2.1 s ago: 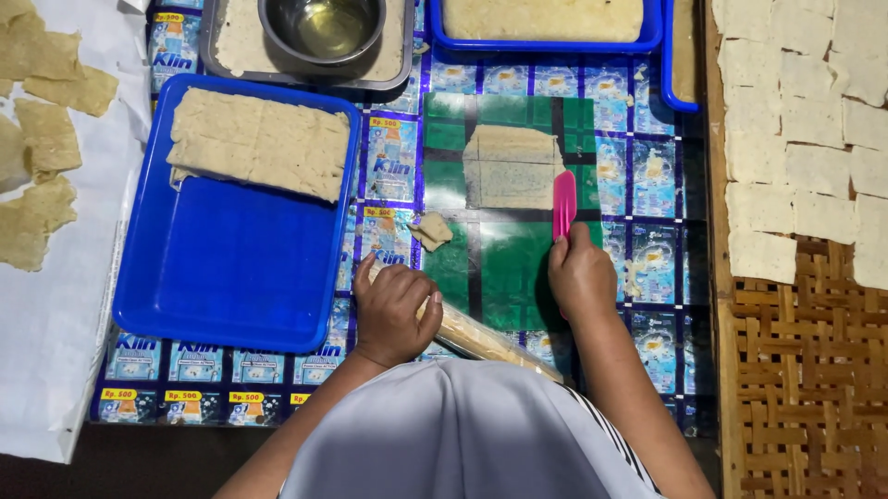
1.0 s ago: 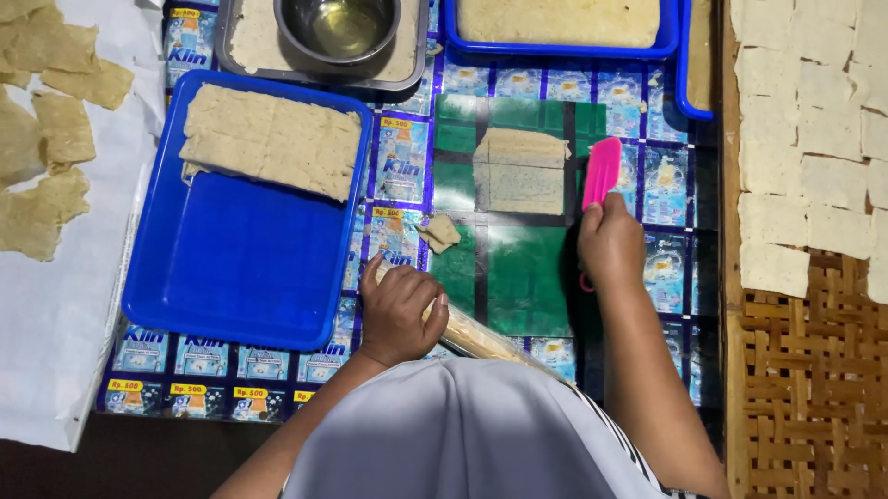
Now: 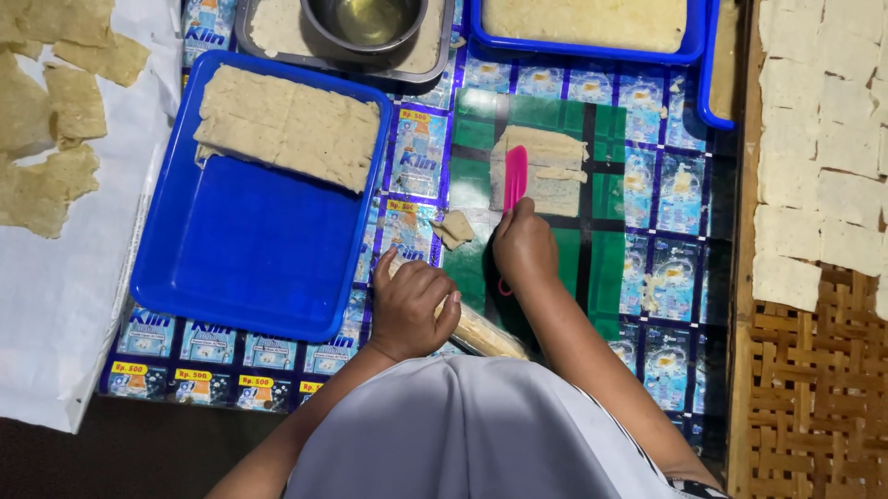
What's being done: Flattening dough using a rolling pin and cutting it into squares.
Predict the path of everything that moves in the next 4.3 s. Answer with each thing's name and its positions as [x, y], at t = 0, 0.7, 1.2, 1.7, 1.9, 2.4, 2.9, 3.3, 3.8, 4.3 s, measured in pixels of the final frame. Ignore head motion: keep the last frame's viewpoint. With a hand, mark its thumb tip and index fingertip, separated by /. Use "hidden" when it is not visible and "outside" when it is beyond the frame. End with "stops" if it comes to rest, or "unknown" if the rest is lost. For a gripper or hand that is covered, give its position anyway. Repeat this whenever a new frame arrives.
pink spatula: [513, 201] [516, 243] [526, 206] [610, 158] [576, 214] [627, 176] [603, 230] [584, 234] [564, 229] [569, 231]
thin dough square: [547, 190] [547, 190] [547, 190] [547, 190] [547, 190] [547, 190] [547, 190] [547, 190] [555, 190] [524, 193]
narrow dough trimming: hidden hidden hidden [583, 162] [583, 162] [600, 147] [607, 148] stops
left hand: [457, 291]/[452, 293] [459, 291]/[453, 292] [459, 291]/[453, 293] [459, 293]/[454, 295] [459, 292]/[454, 294] [459, 293]/[454, 294] [460, 295]/[455, 295] [486, 282]/[497, 250] [514, 177]/[528, 168] [517, 173]/[514, 181]
right hand: [509, 214]/[514, 223] [532, 279]/[523, 241] [536, 235]/[523, 203] [627, 206]/[618, 167] [599, 248]/[584, 219] [638, 217]/[633, 190] [594, 251]/[591, 261] [577, 253]/[568, 261] [567, 242]/[556, 251] [569, 254]/[559, 264]

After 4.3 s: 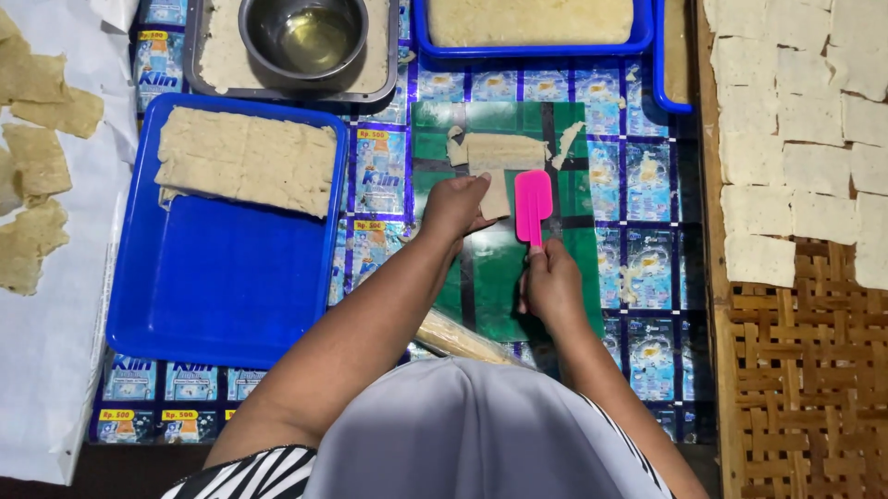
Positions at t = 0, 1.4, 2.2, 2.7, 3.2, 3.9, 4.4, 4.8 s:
pink spatula: [534, 229] [678, 250] [808, 262] [806, 259] [864, 264] [555, 266] [446, 276] [515, 182]
thin dough square: [490, 195] [604, 285] [743, 298] [751, 298] [750, 310] stops
small folded dough lump: [424, 238] [424, 238] [424, 238] [424, 238] [424, 238] [424, 238] [425, 235] [486, 154]
left hand: [481, 177]/[482, 185] [575, 285]/[580, 259] [708, 304]/[706, 286] [722, 305]/[712, 287] [648, 263]/[659, 252] [531, 311]/[541, 261] [423, 313]/[415, 287] [419, 315]/[419, 284]
right hand: [536, 251]/[528, 262] [653, 285]/[638, 273] [792, 292]/[772, 285] [794, 293]/[774, 284] [834, 299]/[816, 281] [546, 293]/[531, 284] [478, 306]/[457, 283] [531, 209]/[520, 189]

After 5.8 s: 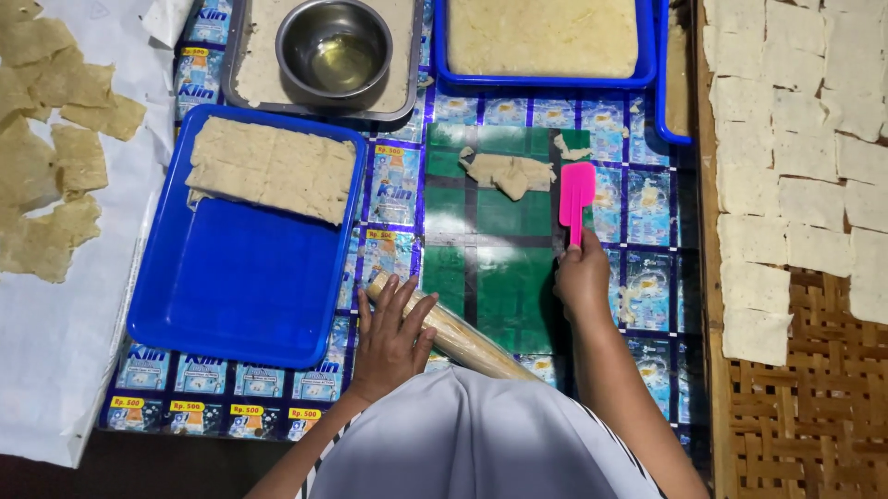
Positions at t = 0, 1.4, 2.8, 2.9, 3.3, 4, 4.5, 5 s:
wooden rolling pin: [451, 334] [502, 202] [512, 168] [513, 170] [507, 173] [508, 177] [499, 180] [504, 207]
left hand: [435, 325]/[438, 295] [482, 222]/[462, 181] [472, 135]/[458, 125] [473, 139]/[460, 107] [478, 143]/[465, 110] [473, 151]/[469, 120] [474, 165]/[465, 140] [481, 196]/[476, 155]
right hand: [576, 245]/[571, 230] [543, 221]/[548, 183] [576, 147]/[586, 118] [570, 145]/[587, 118] [557, 136]/[570, 107] [553, 148]/[571, 116] [540, 154]/[561, 135] [544, 187]/[570, 155]

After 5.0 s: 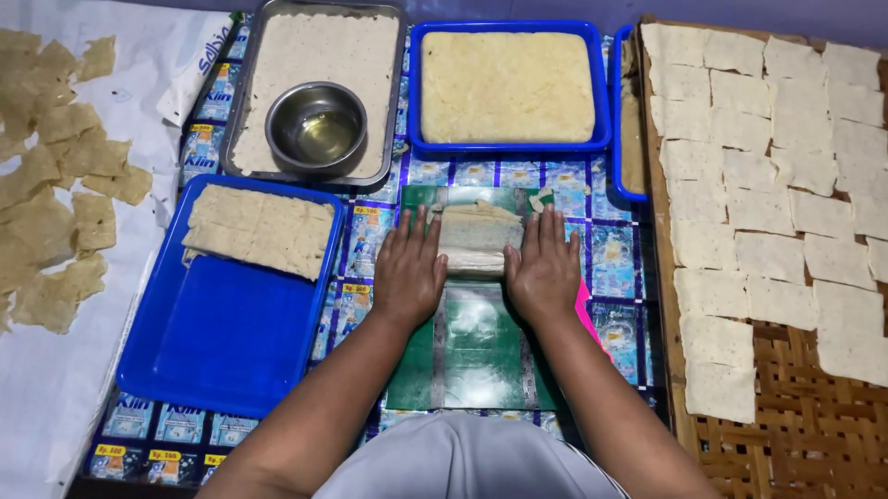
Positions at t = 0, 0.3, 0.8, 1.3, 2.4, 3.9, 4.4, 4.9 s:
wooden rolling pin: [473, 263] [477, 235] [468, 273] [458, 318] [481, 250] [474, 280] [486, 259] [491, 291]
large ragged dough offcut: [477, 234] [478, 245] [474, 238] [477, 265] [481, 263] [473, 268] [483, 284] [471, 273]
left hand: [445, 256]/[438, 216] [443, 212]/[440, 178] [437, 290]/[444, 261] [418, 326]/[436, 302] [433, 235]/[424, 235] [439, 269]/[426, 229] [455, 222]/[443, 187] [447, 301]/[444, 268]
right hand: [508, 245]/[532, 213] [515, 199]/[533, 169] [513, 241]/[513, 228] [481, 246]/[489, 244] [533, 237]/[537, 233] [522, 259]/[537, 222] [528, 219]/[553, 188] [587, 318]/[595, 287]

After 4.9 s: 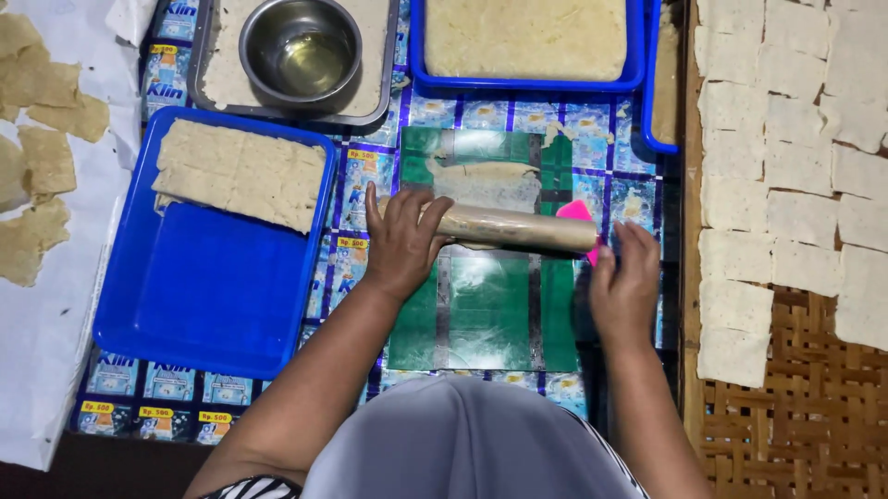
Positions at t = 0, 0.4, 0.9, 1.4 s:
pink spatula: [590, 241] [593, 241] [480, 175] [594, 163]
wooden rolling pin: [497, 226] [475, 279] stops
left hand: [450, 236]/[449, 200] [436, 280]/[436, 246] [444, 291]/[439, 251] [443, 287]/[433, 248]
right hand: [593, 255]/[604, 224] [597, 273]/[605, 254] [505, 168]/[501, 174] [622, 173]/[610, 163]

